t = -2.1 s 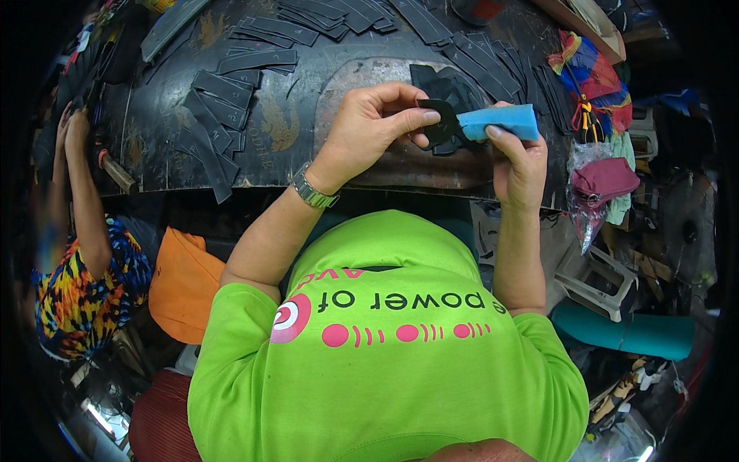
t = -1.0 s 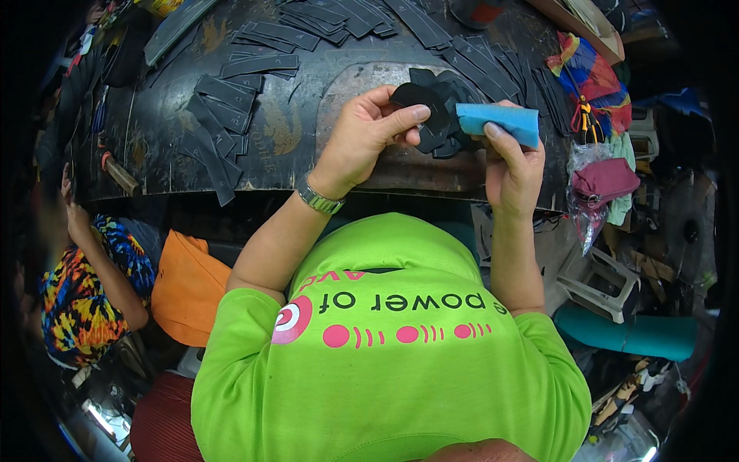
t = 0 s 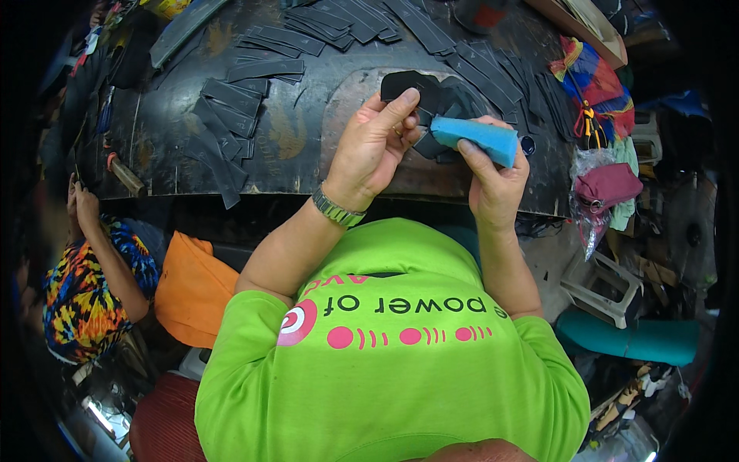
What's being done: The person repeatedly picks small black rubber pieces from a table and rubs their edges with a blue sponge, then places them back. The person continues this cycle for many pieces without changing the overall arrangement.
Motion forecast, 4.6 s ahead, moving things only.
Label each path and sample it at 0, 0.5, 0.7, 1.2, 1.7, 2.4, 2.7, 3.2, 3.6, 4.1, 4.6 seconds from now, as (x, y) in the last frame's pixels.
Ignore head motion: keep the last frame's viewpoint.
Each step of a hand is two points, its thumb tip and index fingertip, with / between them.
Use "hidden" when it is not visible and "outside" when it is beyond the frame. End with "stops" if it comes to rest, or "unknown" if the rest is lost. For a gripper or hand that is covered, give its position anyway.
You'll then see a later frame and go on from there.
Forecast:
blue sponge: (477, 139) (477, 149) (479, 148) (481, 144) (500, 134) (508, 135) (512, 133) (512, 132) (512, 128) (511, 122) (478, 114)
small rounded black rubber piece: (411, 89) (274, 0) (282, 1) hidden hidden hidden hidden hidden hidden hidden hidden
small rounded black rubber piece: hidden hidden hidden hidden hidden hidden (445, 135) (439, 126) (432, 122) (436, 130) (434, 141)
left hand: (406, 94)/(408, 95) outside outside outside (211, 59)/(215, 50) (228, 152)/(215, 138) (417, 142)/(416, 115) (441, 142)/(436, 123) (434, 133)/(424, 126) (432, 136)/(429, 126) (427, 141)/(426, 131)
right hand: (463, 146)/(477, 125) (461, 148)/(480, 132) (462, 147)/(481, 131) (466, 146)/(486, 129) (486, 141)/(504, 121) (492, 136)/(513, 119) (498, 135)/(516, 117) (500, 134)/(515, 117) (503, 130)/(516, 114) (504, 126)/(512, 106) (467, 124)/(468, 100)

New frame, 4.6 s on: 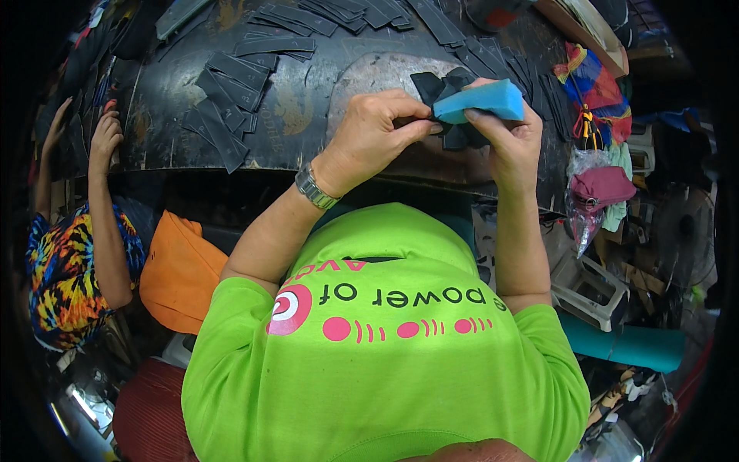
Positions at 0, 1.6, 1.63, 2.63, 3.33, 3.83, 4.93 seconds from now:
blue sponge: (483, 102) (494, 121) (494, 122) (492, 118) (476, 126) (500, 122) (508, 122)
small rounded black rubber piece: (435, 126) (433, 112) (432, 112) (425, 93) (412, 82) (270, 1) hidden
left hand: (428, 126)/(428, 116) (429, 118)/(432, 111) (428, 117)/(431, 110) (421, 96)/(423, 94) (406, 83)/(409, 86) (273, 5)/outside (432, 95)/(430, 70)
right hand: (471, 111)/(473, 88) (486, 126)/(491, 104) (486, 127)/(491, 105) (483, 124)/(492, 102) (460, 130)/(476, 109) (485, 120)/(503, 109) (493, 122)/(515, 109)

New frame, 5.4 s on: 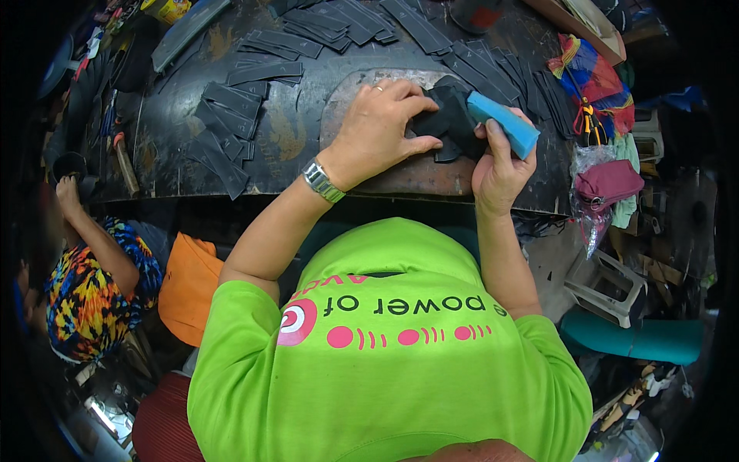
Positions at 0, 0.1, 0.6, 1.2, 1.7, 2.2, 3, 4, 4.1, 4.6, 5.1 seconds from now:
blue sponge: (502, 123) (503, 123) (501, 120) (503, 120) (504, 119) (478, 110) (479, 110) (474, 116) (476, 119) (473, 118) (465, 120)
small rounded black rubber piece: (427, 122) (425, 122) (405, 116) (410, 122) (420, 135) (420, 138) (419, 128) (408, 117) (405, 112) (399, 108) (396, 100)
left hand: (433, 139)/(433, 105) (430, 135)/(432, 108) (416, 120)/(419, 108) (416, 129)/(417, 121) (419, 143)/(418, 135) (413, 140)/(412, 130) (409, 133)/(413, 125) (407, 126)/(411, 117) (405, 123)/(410, 116) (399, 117)/(405, 109) (388, 97)/(393, 103)

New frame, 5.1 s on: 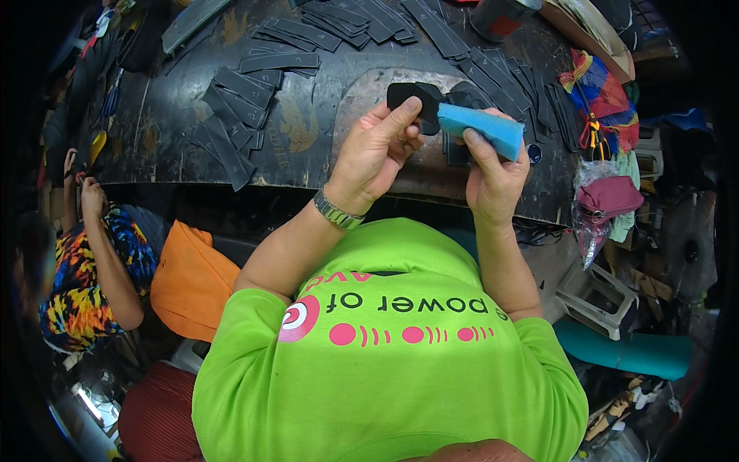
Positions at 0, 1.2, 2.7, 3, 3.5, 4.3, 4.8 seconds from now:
blue sponge: (483, 129) (508, 145) (519, 132) (514, 127) (484, 114) (494, 122) (499, 128)
small rounded black rubber piece: (416, 103) outside hidden hidden hidden hidden hidden
curved black rubber piece: (430, 98) (430, 98) (429, 123) (429, 134) (426, 146) (427, 133) (425, 117)
left hand: (408, 99)/(412, 106) outside (427, 122)/(420, 121) (427, 132)/(423, 130) (427, 137)/(429, 126) (424, 126)/(423, 122) (421, 123)/(422, 121)
right hand: (469, 134)/(484, 112) (492, 141)/(515, 131) (505, 131)/(521, 120) (501, 130)/(515, 115) (471, 124)/(476, 98) (479, 128)/(488, 105) (490, 135)/(498, 111)

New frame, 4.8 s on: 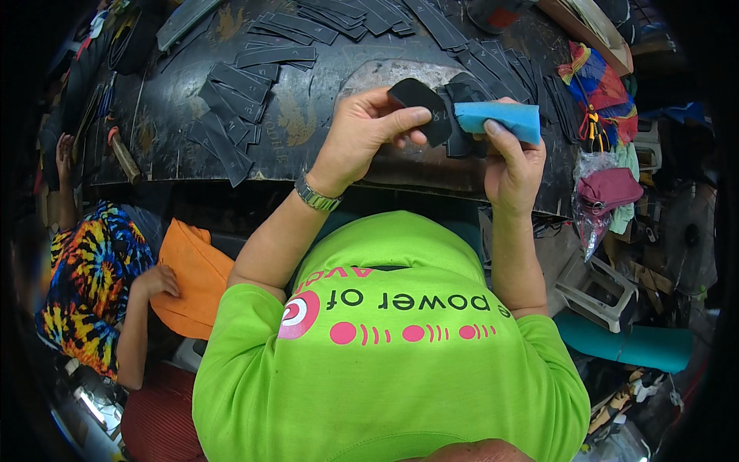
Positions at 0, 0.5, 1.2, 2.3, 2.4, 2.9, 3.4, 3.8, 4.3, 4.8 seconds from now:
blue sponge: (500, 119) (492, 120) (493, 123) (486, 113) (491, 118) (512, 132) (515, 135) (527, 128) stops
curved black rubber piece: (425, 109) (424, 115) (410, 93) (422, 117) (415, 106) outside outside hidden hidden hidden
long curved black rubber piece: hidden hidden hidden hidden hidden (471, 117) (471, 117) (471, 117) (482, 129) (472, 121)
left hand: (421, 114)/(422, 113) (425, 122)/(429, 116) (407, 97)/(415, 99) (420, 123)/(427, 113) (409, 111)/(416, 102) outside outside (445, 113)/(454, 82) (457, 131)/(473, 120) (458, 117)/(465, 103)
right hand: (491, 127)/(499, 102) (480, 127)/(486, 105) (482, 129)/(494, 105) (470, 121)/(481, 98) (478, 121)/(489, 101) (498, 131)/(516, 119) (500, 132)/(519, 122) (514, 127)/(530, 115) (523, 125)/(536, 113) (523, 124)/(537, 112)

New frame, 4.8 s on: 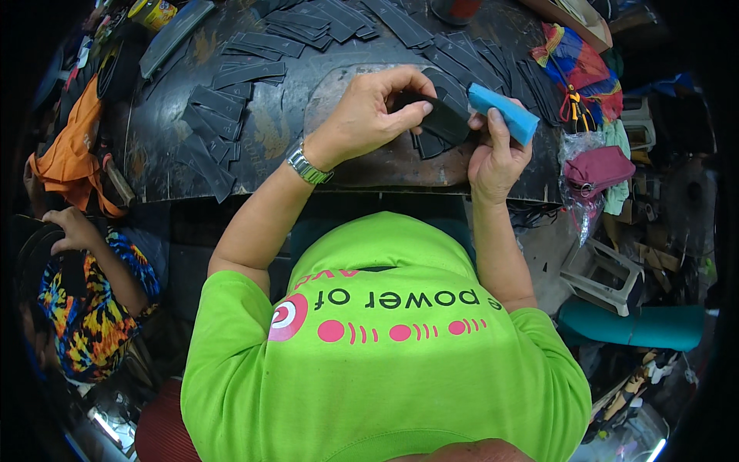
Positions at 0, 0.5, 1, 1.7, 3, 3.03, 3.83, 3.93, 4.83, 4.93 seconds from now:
blue sponge: (503, 112) (503, 105) (469, 95) (481, 103) (469, 119) (469, 120) (467, 120) (467, 120) (446, 137) (449, 135)
long curved black rubber piece: (439, 115) (424, 120) (415, 136) (412, 128) (391, 101) (389, 100) (378, 97) (378, 96) (364, 87) (359, 76)
left hand: (425, 114)/(430, 99) (415, 125)/(414, 124) (414, 134)/(417, 123) (407, 121)/(407, 119) (393, 108)/(392, 101) (392, 108)/(391, 100) (397, 110)/(400, 107) (395, 107)/(399, 103) (379, 91)/(379, 85) (374, 83)/(373, 74)
right hand: (494, 113)/(508, 98) (496, 107)/(503, 92) (455, 106)/(457, 79) (470, 111)/(474, 87) (456, 127)/(460, 107) (457, 127)/(460, 107) (457, 125)/(466, 102) (455, 125)/(467, 103) (431, 141)/(447, 120) (435, 138)/(451, 118)

